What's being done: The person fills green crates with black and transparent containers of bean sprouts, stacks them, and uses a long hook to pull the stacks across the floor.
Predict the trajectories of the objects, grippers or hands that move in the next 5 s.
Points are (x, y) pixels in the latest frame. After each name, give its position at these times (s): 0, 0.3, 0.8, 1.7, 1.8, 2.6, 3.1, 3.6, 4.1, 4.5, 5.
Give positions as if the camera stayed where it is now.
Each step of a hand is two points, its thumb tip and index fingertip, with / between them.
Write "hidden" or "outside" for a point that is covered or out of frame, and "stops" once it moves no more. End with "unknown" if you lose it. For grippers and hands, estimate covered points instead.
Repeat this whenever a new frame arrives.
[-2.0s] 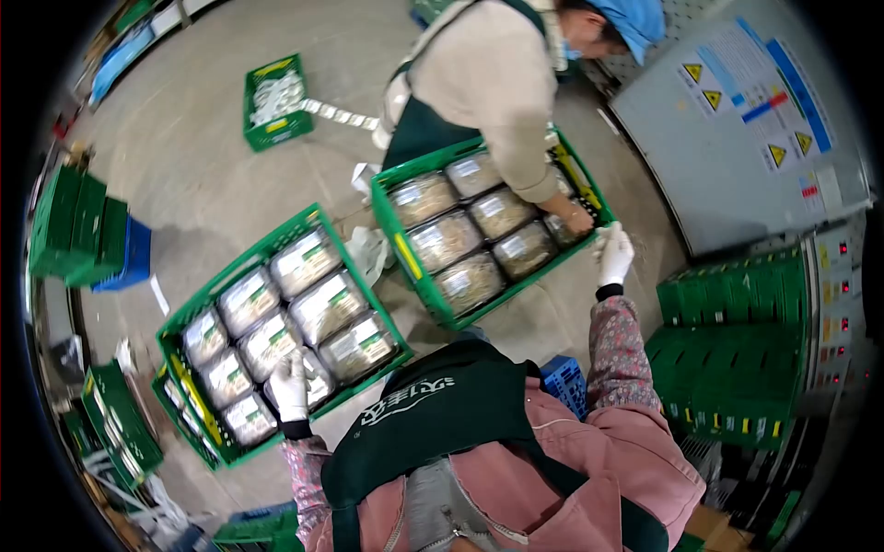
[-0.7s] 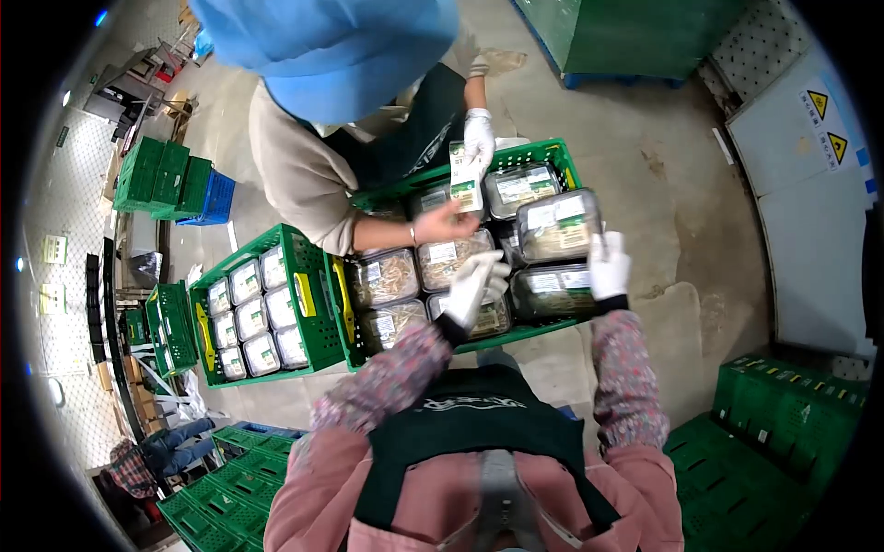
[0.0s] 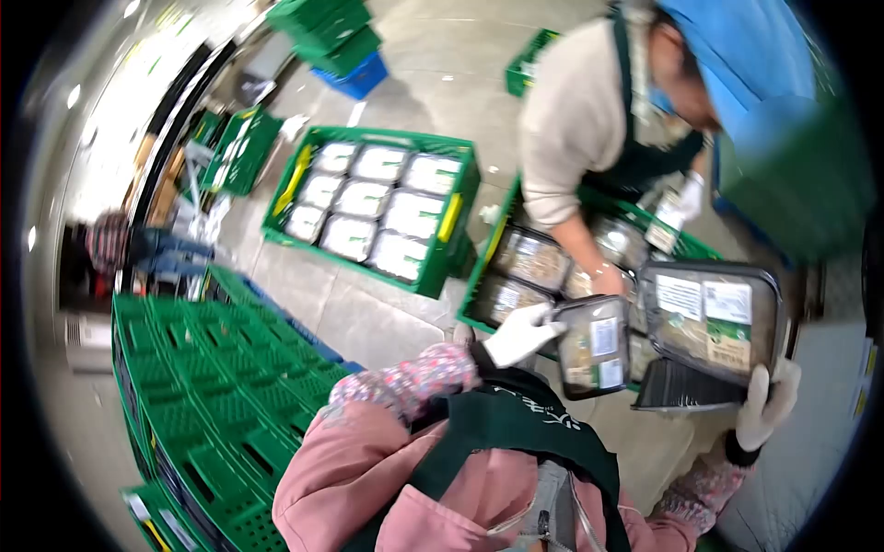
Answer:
pair of bean sprout containers: (704, 338) (421, 181) (415, 194) stops
bean sprout container: (593, 346) (360, 271) (390, 255) stops
pair of bean sprout containers: hidden hidden hidden (578, 314) (589, 317) (589, 235) (358, 171) (362, 181) stops
bean sprout container: hidden hidden hidden (617, 243) (617, 243) (481, 274) (324, 223) (333, 236) stops
pair of bean sprout containers: hidden hidden hidden (520, 284) (520, 284) (520, 284) (520, 284) (520, 284) (520, 284) (520, 284) (547, 288)
left hand: (563, 326)/(547, 331) (332, 290)/(329, 302) (355, 273)/(350, 272) (545, 285)/(548, 290) (573, 277)/(574, 283) (448, 283)/(439, 287) (310, 253)/(308, 250) (311, 204)/(304, 199) (368, 229)/(366, 216) (394, 273)/(396, 262) (518, 228)/(515, 232)
right hand: (761, 370)/(764, 368) (406, 153)/(414, 145) (448, 225)/(438, 191) (619, 306)/(624, 311) (634, 309)/(635, 315) (633, 233)/(643, 229) (360, 168)/(359, 168) (517, 261)/(520, 253) (600, 294)/(606, 302) (577, 285)/(575, 295) (574, 276)/(579, 286)

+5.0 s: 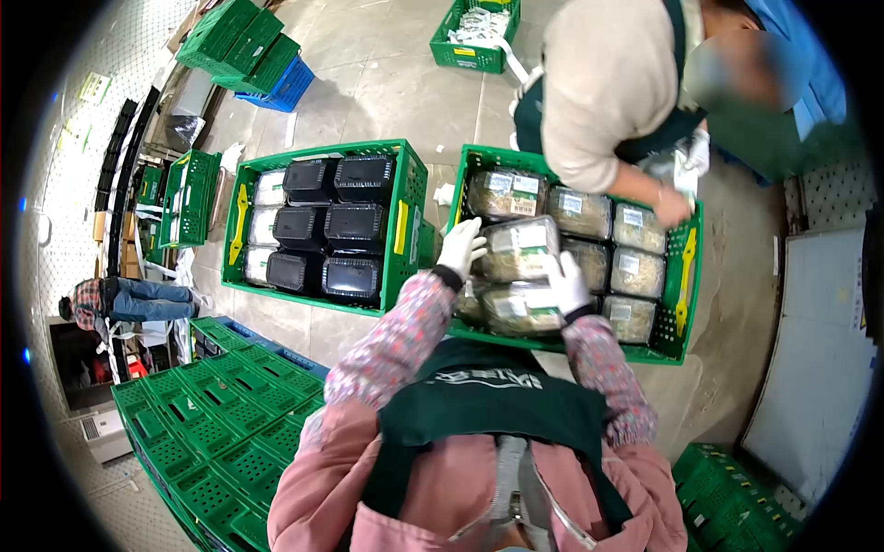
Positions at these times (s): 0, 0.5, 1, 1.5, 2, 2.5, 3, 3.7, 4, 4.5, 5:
green plastic crate of containers: (325, 225) (325, 225) (325, 225) (327, 222) (296, 253) (184, 444) outside outside outside stops
pair of bean sprout containers: (359, 201) (359, 201) (359, 201) (359, 202) (318, 192) (119, 395) hidden hidden hidden hidden hidden
bean sprout container: (351, 277) (351, 277) (351, 277) (348, 277) (329, 277) (179, 505) hidden hidden hidden hidden hidden
pair of bean sprout containers: (305, 203) (305, 203) (305, 203) (305, 204) (275, 225) (111, 386) hidden hidden hidden hidden hidden
bean sprout container: (293, 272) (293, 272) (293, 272) (290, 272) (281, 306) (229, 495) hidden hidden hidden hidden hidden
pair of bean sprout containers: (522, 279) (410, 217) (224, 208) (242, 210) (211, 262) (138, 481) hidden hidden hidden hidden hidden
bean sprout container: (507, 193) (459, 234) (231, 258) (254, 266) (252, 320) hidden hidden hidden hidden hidden hidden
left hand: (476, 221)/(475, 222) (420, 244)/(416, 253) (231, 285)/(228, 284) (218, 232)/(210, 228) (195, 299)/(201, 301) outside unknown
right hand: (549, 260)/(557, 268) (495, 178)/(513, 184) (242, 198)/(241, 196) (394, 227)/(411, 219) (360, 186)/(365, 197) (123, 209)/(127, 208) (96, 481)/(98, 482) unknown

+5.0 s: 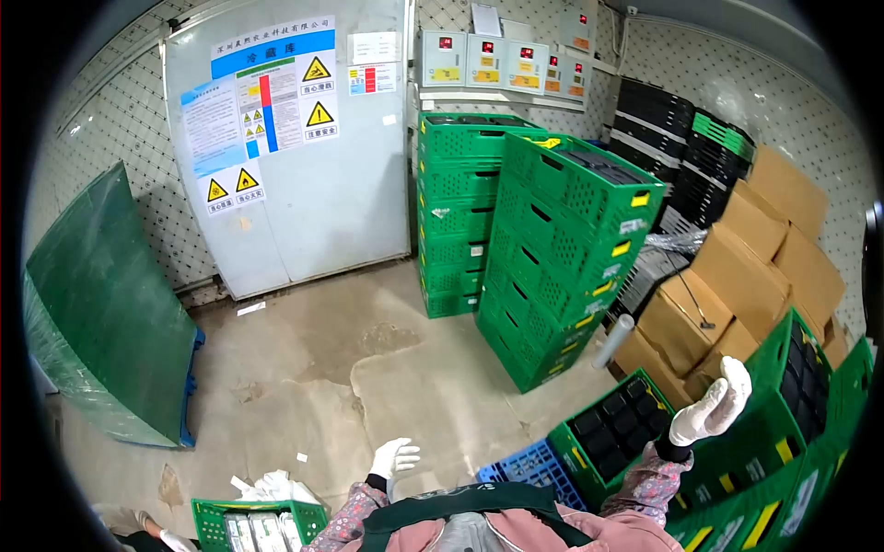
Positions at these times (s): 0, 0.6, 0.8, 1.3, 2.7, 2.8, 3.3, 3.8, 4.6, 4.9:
long metal hook with blue handle: (692, 299) (692, 299) (692, 299) (692, 299) (697, 207) (665, 188) (412, 278) (403, 256) (400, 267) (392, 270)
stack of green crates: (456, 214) (456, 214) (456, 214) (456, 214) (456, 214) (456, 214) (456, 214) (456, 214) (456, 214) (441, 223)
left hand: (400, 439)/(409, 441) (369, 392)/(376, 397) (373, 360)/(373, 366) (567, 187)/(565, 175) (568, 215)/(570, 198) (544, 213)/(542, 192) (428, 274)/(429, 277) (406, 249)/(410, 258) (354, 259)/(355, 260) (382, 262)/(376, 268)
right hand: (722, 378)/(727, 364) (491, 254)/(491, 246) (528, 253)/(533, 246) (674, 313)/(682, 325) (687, 223)/(698, 213) (644, 206)/(653, 199) (434, 252)/(438, 254) (408, 243)/(410, 245) (386, 261)/(391, 267) (376, 269)/(383, 276)

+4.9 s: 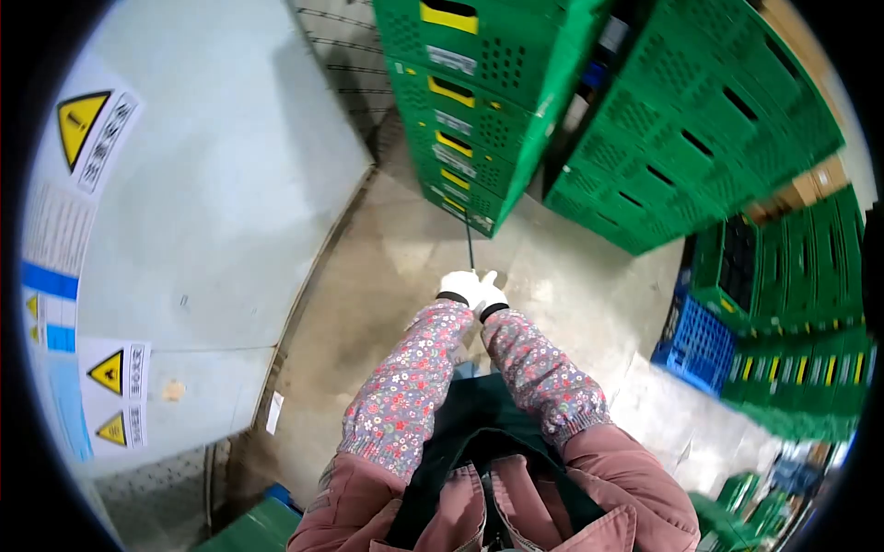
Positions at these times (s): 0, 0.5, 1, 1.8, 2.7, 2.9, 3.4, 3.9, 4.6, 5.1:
long metal hook with blue handle: (470, 248) (503, 303) (512, 389) (522, 516) hidden hidden (584, 511) (676, 487) (737, 412) (757, 295)
stack of green crates: (477, 103) (503, 149) (488, 190) (448, 391) (490, 393) (491, 352) (520, 531) (495, 507) stops
left hand: (492, 277)/(473, 285) (516, 347)/(493, 354) (526, 449)/(503, 445) outside outside outside unknown
right hand: (467, 282)/(476, 277) (489, 364)/(495, 361) (496, 452)/(501, 443) outside outside outside (581, 542)/(587, 538) (683, 518)/(686, 510) (748, 449)/(744, 448) (775, 332)/(771, 333)

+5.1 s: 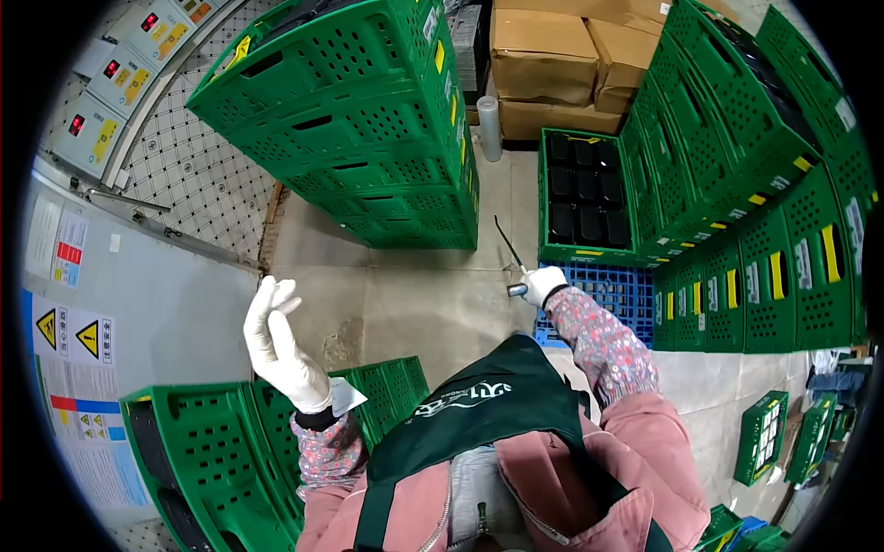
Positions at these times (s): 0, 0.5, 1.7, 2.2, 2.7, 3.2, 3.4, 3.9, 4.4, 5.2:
long metal hook with blue handle: (512, 251) (472, 215) (400, 346) (477, 260) (569, 92) (525, 34) (519, 35) hidden hidden hidden
stack of green crates: (366, 131) (370, 99) (291, 190) (290, 146) (324, 128) (331, 113) (332, 119) (310, 97) (237, 189) hidden
left hand: (270, 313)/(265, 283) (394, 30)/(368, 1) (150, 281)/(150, 266) (203, 199)/(214, 192) (208, 227)/(210, 252) (238, 141)/(238, 164) (249, 131)/(249, 151) (229, 141)/(235, 157) (336, 299)/(296, 293) outside
right hand: (524, 288)/(528, 289) (482, 212)/(481, 213) (401, 353)/(401, 343) (479, 272)/(490, 268) (568, 91)/(580, 102) (522, 66)/(530, 71) (514, 74)/(523, 77) (517, 125)/(535, 114) (470, 324)/(462, 326) outside

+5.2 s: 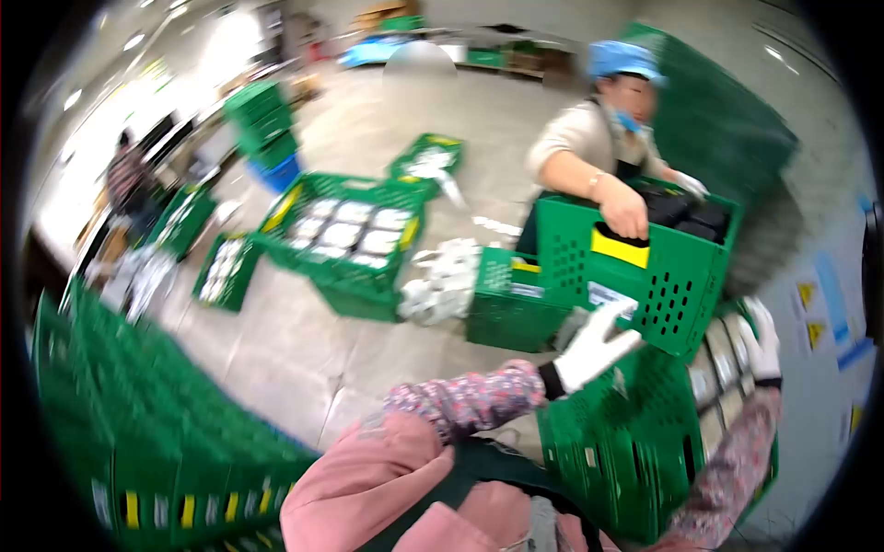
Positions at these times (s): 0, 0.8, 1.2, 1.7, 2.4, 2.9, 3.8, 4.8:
bean sprout container: hidden (560, 227) (560, 227) (541, 231) (547, 229) (542, 234) (542, 234) (519, 248)
bean sprout container: hidden (606, 238) (606, 238) (584, 249) (582, 265) (580, 276) stops
left hand: (630, 338)/(630, 301) (485, 291)/(461, 276) (489, 270)/(475, 246) (521, 257)/(525, 230) (525, 232)/(520, 248) (526, 223)/(521, 219) (543, 201)/(534, 202) (467, 253)/(463, 242)
right hand: (743, 326)/(749, 303) (669, 278)/(666, 262) (631, 270)/(630, 257) (602, 271)/(595, 244) (595, 253)/(595, 266) (605, 248)/(596, 223) (601, 212)/(598, 208) (540, 254)/(533, 243)

